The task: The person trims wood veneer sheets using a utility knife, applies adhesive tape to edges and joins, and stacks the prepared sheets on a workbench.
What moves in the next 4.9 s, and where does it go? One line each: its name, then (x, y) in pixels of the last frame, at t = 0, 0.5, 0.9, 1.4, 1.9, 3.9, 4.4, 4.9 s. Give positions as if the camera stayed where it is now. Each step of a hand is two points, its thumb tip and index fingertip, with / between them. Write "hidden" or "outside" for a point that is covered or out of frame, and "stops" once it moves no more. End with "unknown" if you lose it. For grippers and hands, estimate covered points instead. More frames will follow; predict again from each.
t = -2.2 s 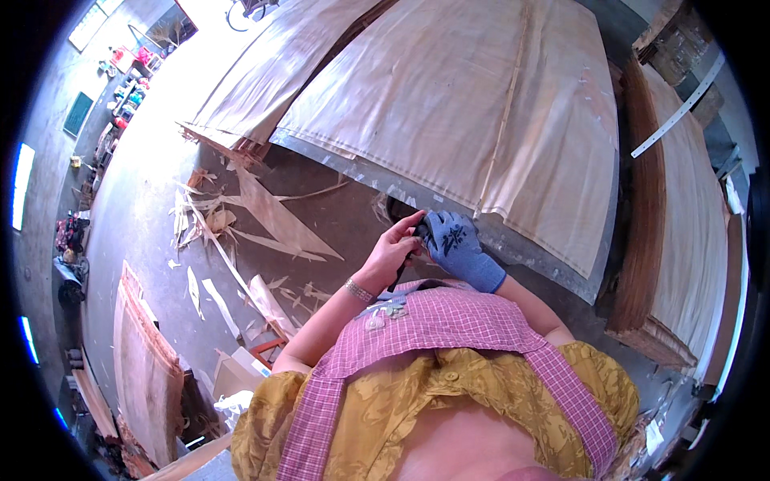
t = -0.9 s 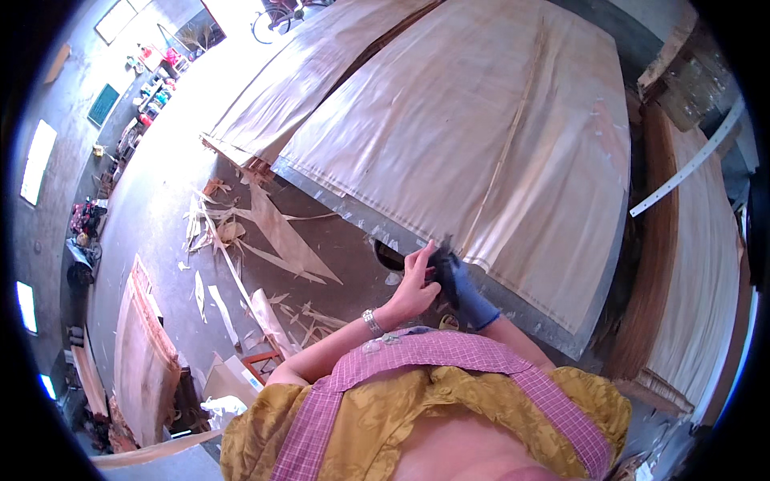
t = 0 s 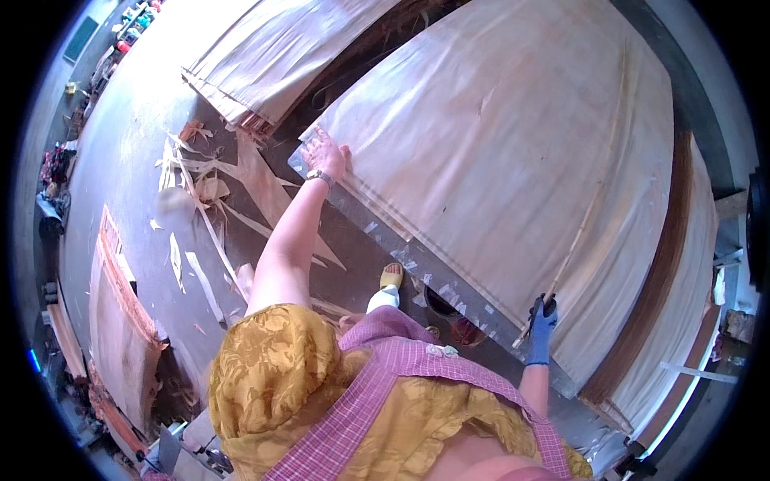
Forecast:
large joined veneer sheet: (511, 150) (512, 160) (520, 155) (572, 166) (590, 193) (671, 308) (671, 330) (667, 326)
long bamboo stick: (598, 192) (596, 188) (571, 212) (501, 343) (558, 347) hidden hidden hidden
utility knife: (551, 301) (541, 303) (525, 315) (516, 296) (539, 339) (659, 427) (655, 429) (650, 420)
left hand: (343, 148)/(312, 128) (328, 117)/(307, 104) (367, 111)/(361, 106) (590, 249)/(586, 238) (618, 299)/(609, 286) (627, 331)/(624, 329) (635, 380)/(633, 380) (625, 377)/(621, 378)
right hand: (538, 299)/(540, 298) (530, 296)/(532, 294) (511, 316)/(521, 309) (505, 298)/(507, 288) (523, 345)/(545, 336) (657, 427)/(656, 423) (653, 428)/(653, 425) (649, 420)/(651, 417)

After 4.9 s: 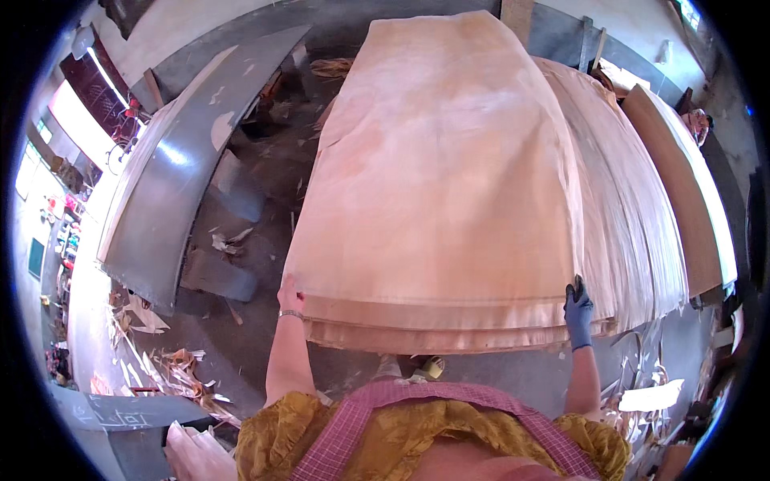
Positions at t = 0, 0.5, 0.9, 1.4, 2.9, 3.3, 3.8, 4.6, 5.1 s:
large joined veneer sheet: (439, 162) (446, 167) (438, 173) (431, 200) (432, 243) (427, 247) (457, 201) (444, 171) (444, 171)
long bamboo stick: hidden hidden (561, 256) hidden hidden hidden (554, 336) (470, 197) (394, 104)
utility knife: (579, 284) (569, 308) (566, 304) (562, 313) (556, 316) (553, 315) hidden hidden (429, 164)
left hand: (290, 272)/(293, 278) (293, 285)/(295, 291) (298, 294)/(301, 301) (288, 302)/(287, 300) (288, 306)/(288, 318) (287, 304)/(289, 314) (400, 314)/(381, 284) (400, 308)/(386, 284) (399, 317)/(394, 295)
right hand: (570, 287)/(578, 277) (561, 310)/(571, 300) (558, 307)/(566, 298) (554, 317)/(563, 305) (549, 319)/(558, 311) (546, 317)/(555, 312) (549, 340)/(555, 342) (607, 345)/(608, 344) (420, 165)/(421, 178)

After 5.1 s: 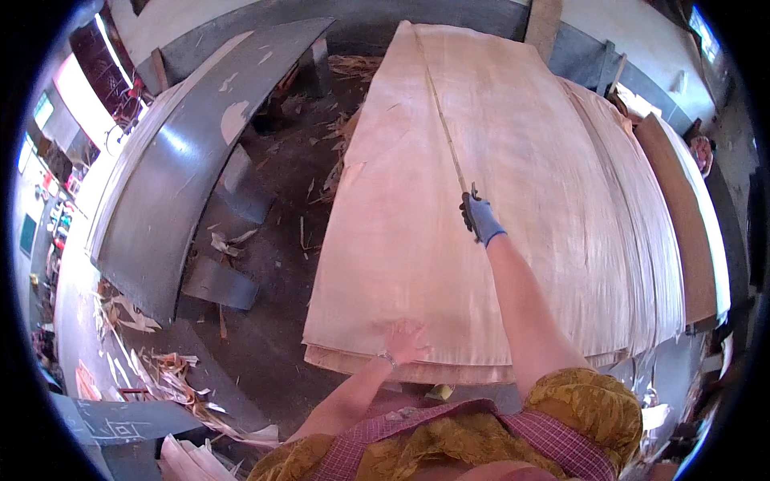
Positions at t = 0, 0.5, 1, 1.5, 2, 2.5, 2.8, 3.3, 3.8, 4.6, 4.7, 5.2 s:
narrow veneer strip: (150, 120) (150, 120) (150, 120) (150, 120) (150, 120) (150, 120) (150, 120) (106, 202) (111, 198) (121, 199) (117, 201) (125, 202)
long bamboo stick: (442, 120) (393, 162) (360, 201) (179, 213) (110, 215) (100, 204) (107, 212) (116, 219) (121, 203) (123, 202) (117, 213) (113, 218)
utility knife: (474, 191) (420, 247) (397, 314) (216, 293) (124, 258) (110, 248) (110, 241) (114, 246) (115, 258) (118, 246) (113, 249) (121, 254)
left hand: (429, 348)/(422, 324) (362, 363)/(354, 345) (290, 437)/(287, 434) (181, 380)/(184, 380) (147, 384)/(151, 387) (99, 324)/(102, 329) (90, 268)/(94, 270) (98, 254)/(97, 247) (97, 253)/(100, 250) (105, 244)/(109, 242) (102, 245)/(108, 247) (105, 265)/(103, 272)
right hand: (464, 191)/(464, 205) (408, 247)/(408, 262) (385, 312)/(388, 326) (213, 296)/(214, 308) (120, 259)/(123, 267) (107, 247)/(111, 254) (106, 241)/(113, 243) (113, 250)/(116, 251) (113, 260)/(116, 262) (116, 247)/(119, 248) (111, 249)/(114, 251) (119, 259)/(123, 251)

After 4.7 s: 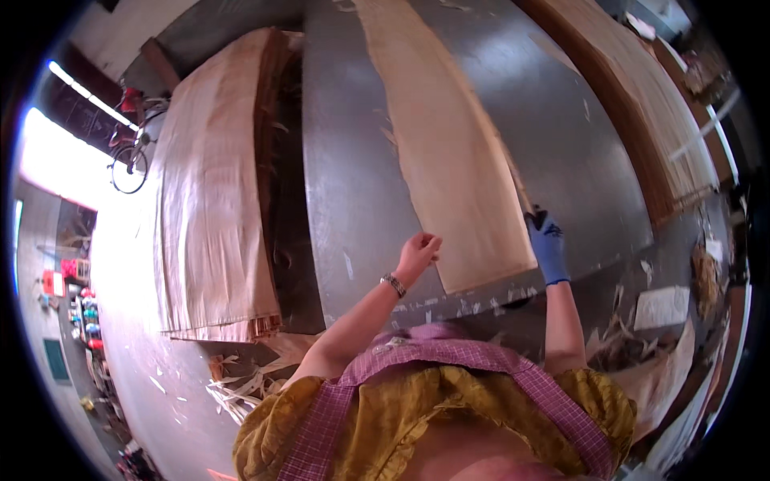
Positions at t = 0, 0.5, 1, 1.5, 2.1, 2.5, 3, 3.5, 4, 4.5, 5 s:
narrow veneer strip: (443, 138) (444, 141) (410, 118) (411, 120) (415, 118) (500, 113) (571, 107) (592, 117) (604, 129) (610, 134) (610, 134)
long bamboo stick: (503, 150) (433, 176) (460, 306) (483, 301) hidden hidden hidden (623, 242) (618, 157) (610, 163) (595, 130)
utility knife: (537, 213) (523, 219) (428, 235) (501, 273) (511, 266) (570, 260) (620, 213) (625, 219) (642, 237) (630, 215) (630, 219)
left hand: (441, 239)/(434, 240) (464, 272)/(466, 289) (469, 298)/(469, 298) (486, 303)/(496, 298) (470, 289)/(479, 275) (491, 254)/(491, 242) (585, 239)/(583, 227) (594, 239)/(597, 219) (591, 243)/(594, 220) (582, 254)/(580, 232) (529, 290)/(524, 270)
right hand: (526, 216)/(537, 214) (514, 232)/(528, 212) (433, 252)/(428, 233) (493, 279)/(509, 273) (500, 266)/(503, 270) (559, 255)/(557, 263) (617, 210)/(611, 218) (624, 214)/(616, 222) (638, 238)/(642, 234) (620, 222)/(628, 213) (622, 224)/(631, 214)

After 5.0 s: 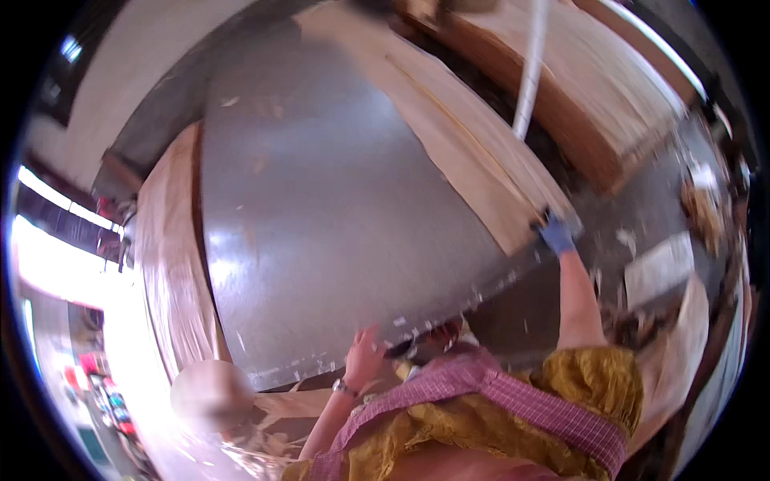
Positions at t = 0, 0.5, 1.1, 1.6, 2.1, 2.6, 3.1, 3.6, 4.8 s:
wide wrinkled veneer sheet: (168, 253) (168, 253) (168, 253) (168, 253) (197, 357) (183, 354) (187, 358) (186, 359) (168, 336)
long bamboo stick: (463, 130) (428, 165) (174, 317) (189, 358) (190, 355) (185, 345) (186, 348) (190, 350) hidden
utility knife: (545, 214) (511, 259) (229, 348) (236, 366) (239, 363) (202, 367) (212, 367) (206, 368) (139, 351)
left hand: (384, 345)/(376, 326) (374, 403)/(370, 395) (263, 434)/(260, 428) (212, 405)/(217, 411) (205, 394)/(208, 398) (199, 378)/(203, 380) (197, 376)/(203, 381) (201, 376)/(205, 379) (209, 402)/(202, 394)
right hand: (532, 225)/(546, 206) (496, 261)/(511, 256) (224, 353)/(232, 356) (233, 375)/(240, 368) (230, 372)/(247, 366) (197, 372)/(205, 370) (204, 371)/(216, 372) (202, 373)/(208, 373) (140, 360)/(141, 350)

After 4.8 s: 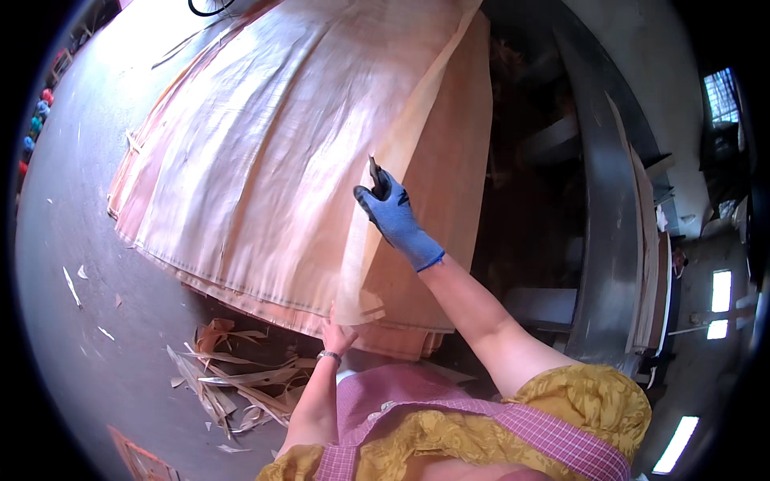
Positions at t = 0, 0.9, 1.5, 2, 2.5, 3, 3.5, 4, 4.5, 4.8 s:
wide wrinkled veneer sheet: (313, 156) (488, 366) (659, 352) (678, 321) (683, 318) (672, 323) (667, 323) (662, 335) stops
long bamboo stick: hidden (488, 340) (574, 373) (615, 356) (621, 348) (616, 346) (610, 347) stops
utility knife: (374, 172) (504, 293) (592, 343) (629, 335) (631, 331) (625, 330) (618, 330) (619, 342) stops
left hand: (353, 332)/(337, 309) (337, 349)/(359, 335) (381, 342)/(387, 354) (523, 292)/(522, 299) (583, 302)/(579, 305) (580, 319)/(576, 322) (573, 323)/(570, 327) (576, 332)/(573, 336) stops
right hand: (356, 190)/(365, 170) (483, 305)/(483, 294) (583, 350)/(576, 342) (623, 337)/(618, 336) (627, 330)/(624, 328) (621, 331)/(619, 330) (615, 332)/(613, 333) (617, 338)/(613, 343) stops

